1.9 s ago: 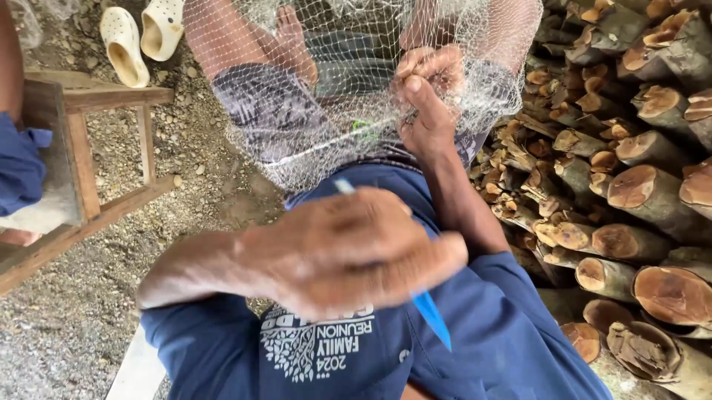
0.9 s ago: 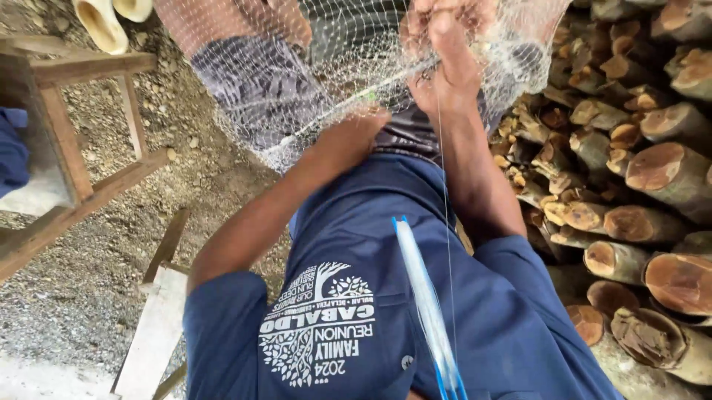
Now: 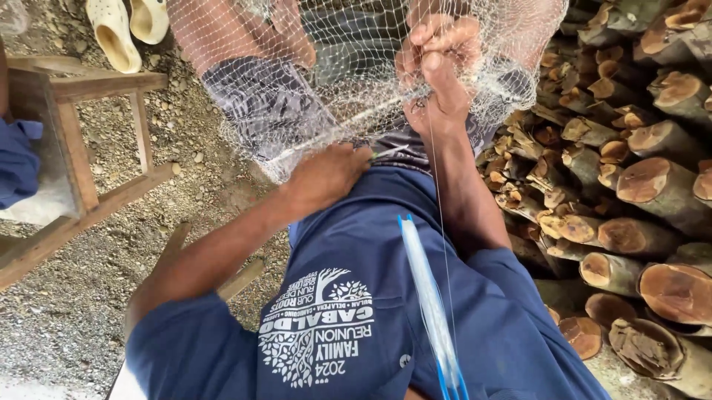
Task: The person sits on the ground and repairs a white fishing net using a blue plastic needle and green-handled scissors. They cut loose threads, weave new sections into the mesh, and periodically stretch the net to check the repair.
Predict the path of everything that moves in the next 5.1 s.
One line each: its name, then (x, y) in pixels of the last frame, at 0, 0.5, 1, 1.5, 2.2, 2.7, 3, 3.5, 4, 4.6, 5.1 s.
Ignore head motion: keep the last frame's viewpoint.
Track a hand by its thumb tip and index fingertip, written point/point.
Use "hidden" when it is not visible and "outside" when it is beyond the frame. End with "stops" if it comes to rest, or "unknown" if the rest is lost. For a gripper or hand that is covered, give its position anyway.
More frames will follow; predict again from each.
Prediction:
green-handled scissors: (370, 156) (332, 188) (314, 129) (364, 55) (366, 60) (365, 56) (354, 45) (361, 41) (356, 41) (355, 45) (346, 46)
left hand: (369, 165)/(359, 175) (313, 204)/(334, 181) (306, 135)/(307, 117) (318, 40)/(356, 22) (322, 48)/(358, 34) (319, 46)/(358, 25) (308, 47)/(348, 11) (316, 22)/(353, 5) (323, 22)/(342, 12) (320, 41)/(341, 15) (315, 67)/(337, 25)
right hand: (427, 57)/(432, 49) (424, 79)/(415, 66) (433, 68)/(422, 51) (426, 70)/(416, 62) (422, 74)/(410, 52) (421, 75)/(408, 71) (418, 69)/(432, 59) (422, 70)/(419, 53) (418, 69)/(408, 60) (417, 71)/(430, 58) (421, 69)/(413, 57)

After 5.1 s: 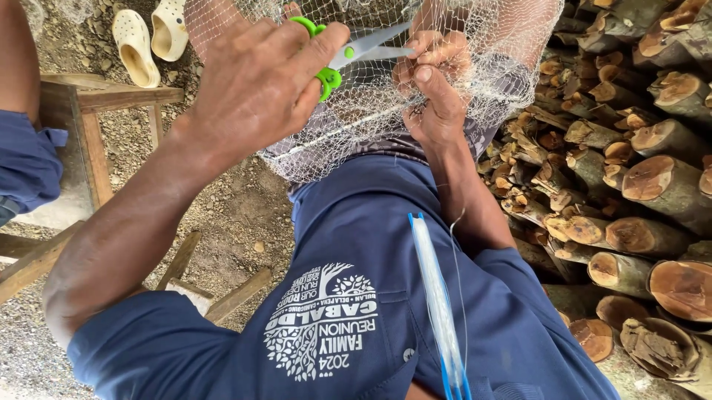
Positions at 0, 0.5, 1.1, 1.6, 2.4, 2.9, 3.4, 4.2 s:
white fishing net: (373, 80) (369, 76) (357, 76) (339, 66) (354, 52) (349, 53) (348, 26) (353, 25)
green-handled scissors: (346, 53) (330, 30) (287, 17) (405, 177) (388, 135) (381, 118) hidden hidden
left hand: (316, 72)/(336, 31) (326, 62)/(337, 11) (287, 18)/outside (394, 178)/(410, 158) (408, 126)/(410, 123) (416, 140)/(422, 134) (329, 41)/(368, 10) (325, 95)/(325, 75)
right hand: (417, 73)/(410, 62) (438, 63)/(428, 53) (477, 35)/(472, 24) (472, 6)/(452, 2) outside (501, 17)/(495, 18) (482, 38)/(473, 39) (420, 91)/(381, 77)

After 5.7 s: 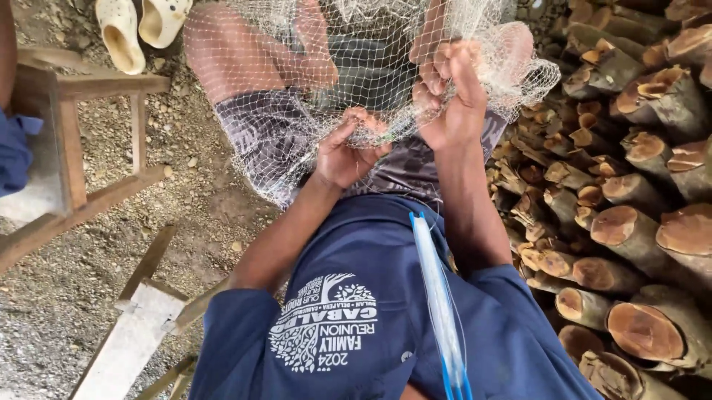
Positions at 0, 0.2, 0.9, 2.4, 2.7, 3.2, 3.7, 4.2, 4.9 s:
white fishing net: (367, 78) (379, 77) (377, 71) (407, 49) (414, 45) (424, 41) (356, 27) (377, 44) (370, 52)
blue plastic netting needle: (441, 309) (441, 309) (441, 309) (377, 77) (386, 34) (399, 20) outside (499, 130) (487, 209)
left hand: (359, 129)/(367, 115) (357, 121)/(363, 114) (381, 226)/(404, 219) (402, 66)/(419, 55) (406, 27)/(411, 17) (421, 14)/(428, 1) (487, 7)/outside (519, 137)/(528, 139) (497, 204)/(512, 199)
right hand: (457, 55)/(448, 55) (486, 57)/(475, 59) (505, 47)/(483, 48) (492, 42)/(473, 44) (496, 40)/(477, 46) (472, 39)/(459, 37) (461, 35)/(449, 5) (459, 58)/(460, 27) (431, 68)/(446, 44)

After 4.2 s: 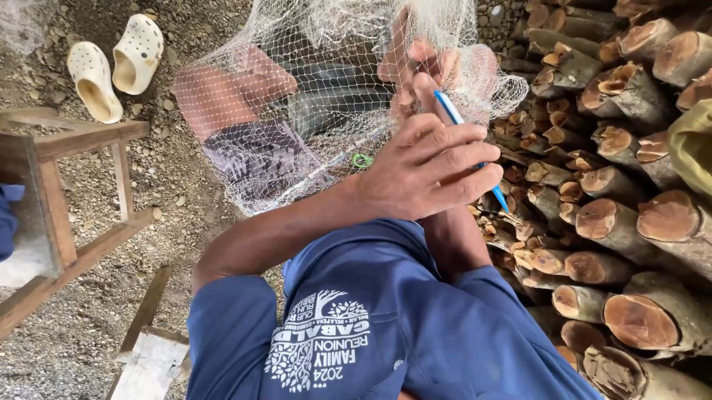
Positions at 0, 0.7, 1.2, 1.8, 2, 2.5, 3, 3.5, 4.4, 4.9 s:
white fishing net: (345, 89) (338, 99) (346, 103) (355, 104) (357, 104) (362, 114) (357, 115) (364, 117) (366, 112) (353, 111)
blue plastic netting needle: (473, 152) (473, 229) (459, 221) (335, 44) (342, 46) (345, 60) (341, 60) (344, 72) (314, 75) (157, 122)
left hand: (490, 168)/(498, 171) (477, 239)/(491, 231) (467, 230)/(481, 228) (390, 55)/(382, 50) (399, 61)/(389, 53) (403, 71)/(394, 59) (396, 70)/(390, 58) (399, 70)/(392, 58) (373, 80)/(374, 60) (193, 169)/(268, 124)
right hand: (424, 92)/(420, 64) (399, 105)/(409, 85) (405, 97)/(401, 83) (397, 92)/(393, 89) (396, 91)/(395, 76) (396, 95)/(389, 73) (395, 94)/(389, 73) (393, 97)/(386, 87) (399, 85)/(395, 70) (395, 89)/(400, 69)

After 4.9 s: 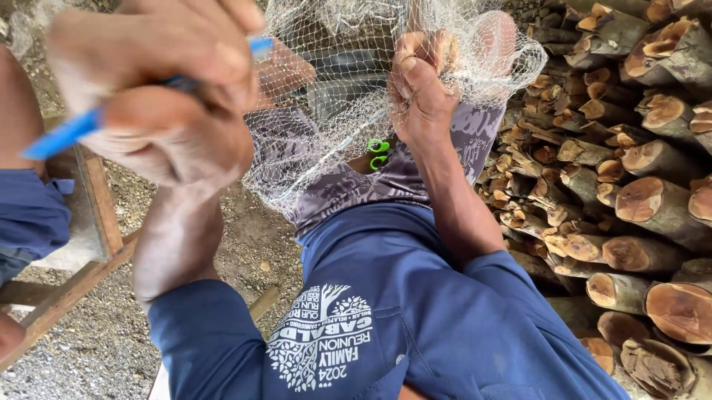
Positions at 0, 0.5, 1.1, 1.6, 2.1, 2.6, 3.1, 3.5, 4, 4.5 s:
white fishing net: (362, 89) (370, 88) (376, 92) (376, 90) (372, 73) (315, 63) (338, 50) (368, 99) (371, 110) (352, 68)
blue plastic netting needle: (150, 98) (337, 3) (349, 46) (361, 38) (404, 45) (394, 42) (439, 105) (369, 24) (335, 48) (387, 130)
left hand: (141, 123)/(246, 91) (338, 13)/(345, 6) (382, 54)/(379, 37) (392, 42)/(385, 41) (407, 77)/(436, 26) (434, 56)/(440, 27) (452, 125)/(465, 113) (384, 36)/(409, 20) (375, 69)/(385, 58) (413, 168)/(413, 164)
right hand: (404, 62)/(410, 41) (419, 61)/(412, 64) (417, 61)/(408, 50) (409, 60)/(400, 52) (403, 63)/(412, 68) (402, 61)/(404, 41) (378, 153)/(392, 19) (414, 55)/(400, 42) (406, 62)/(401, 33) (400, 76)/(405, 62)

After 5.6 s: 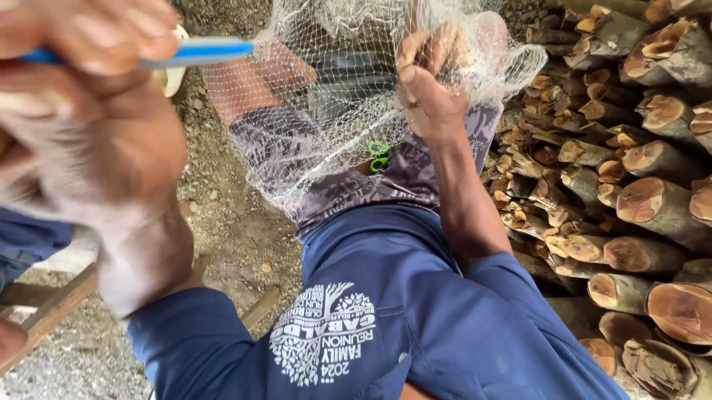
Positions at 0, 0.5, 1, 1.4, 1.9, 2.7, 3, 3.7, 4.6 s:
white fishing net: (356, 89) (361, 92) (371, 77) (383, 96) (379, 93) (365, 113) (362, 110) (356, 66) (346, 40)
blue plastic netting needle: (128, 53) (236, 165) (315, 143) (339, 69) (337, 52) (376, 25) (377, 17) (426, 95) (360, 105)
left hand: (24, 85)/(117, 61) (265, 179)/(272, 165) (322, 138)/(347, 127) (369, 67)/(382, 63) (363, 41)/(382, 40) (413, 46)/(418, 23) (420, 71)/(426, 26) (443, 130)/(447, 133) (369, 83)/(369, 68)
right hand: (397, 75)/(405, 50) (419, 66)/(412, 60) (451, 55)/(436, 30) (430, 69)/(429, 59) (422, 69)/(419, 56) (407, 71)/(396, 75) (415, 74)/(407, 80) (418, 76)/(406, 59) (402, 77)/(398, 71)

